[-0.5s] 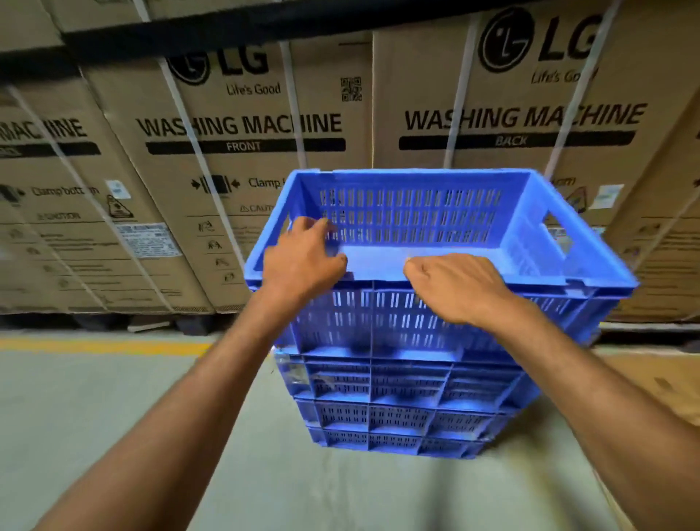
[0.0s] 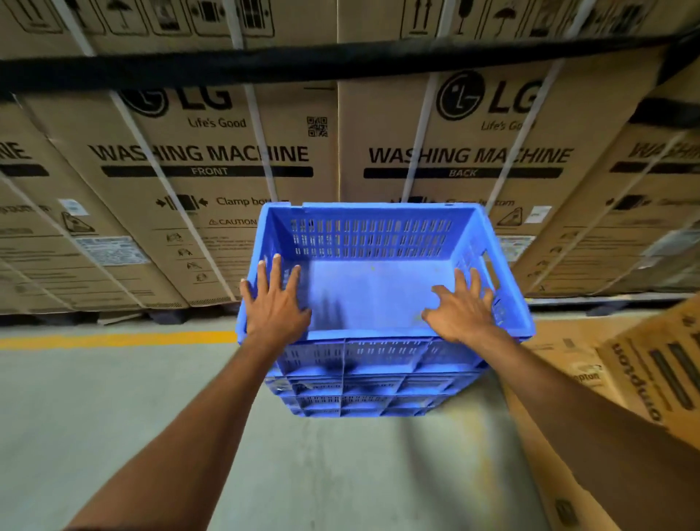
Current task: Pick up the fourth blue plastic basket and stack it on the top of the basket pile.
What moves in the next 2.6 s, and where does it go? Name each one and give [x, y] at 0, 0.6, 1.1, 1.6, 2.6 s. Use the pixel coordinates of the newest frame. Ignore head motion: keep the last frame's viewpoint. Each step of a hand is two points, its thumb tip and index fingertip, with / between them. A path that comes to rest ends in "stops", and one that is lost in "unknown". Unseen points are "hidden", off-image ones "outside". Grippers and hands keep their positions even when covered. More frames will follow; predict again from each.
blue plastic basket: [378, 282] [385, 280] [381, 276] [372, 268] [373, 272]
left hand: [305, 305]/[296, 264] [274, 270]/[277, 259] [277, 269]/[277, 267] [325, 344]/[309, 335] [323, 341]/[303, 338]
right hand: [421, 311]/[433, 288] [340, 336]/[347, 274] [338, 330]/[345, 276] [373, 320]/[382, 342] [373, 313]/[388, 332]

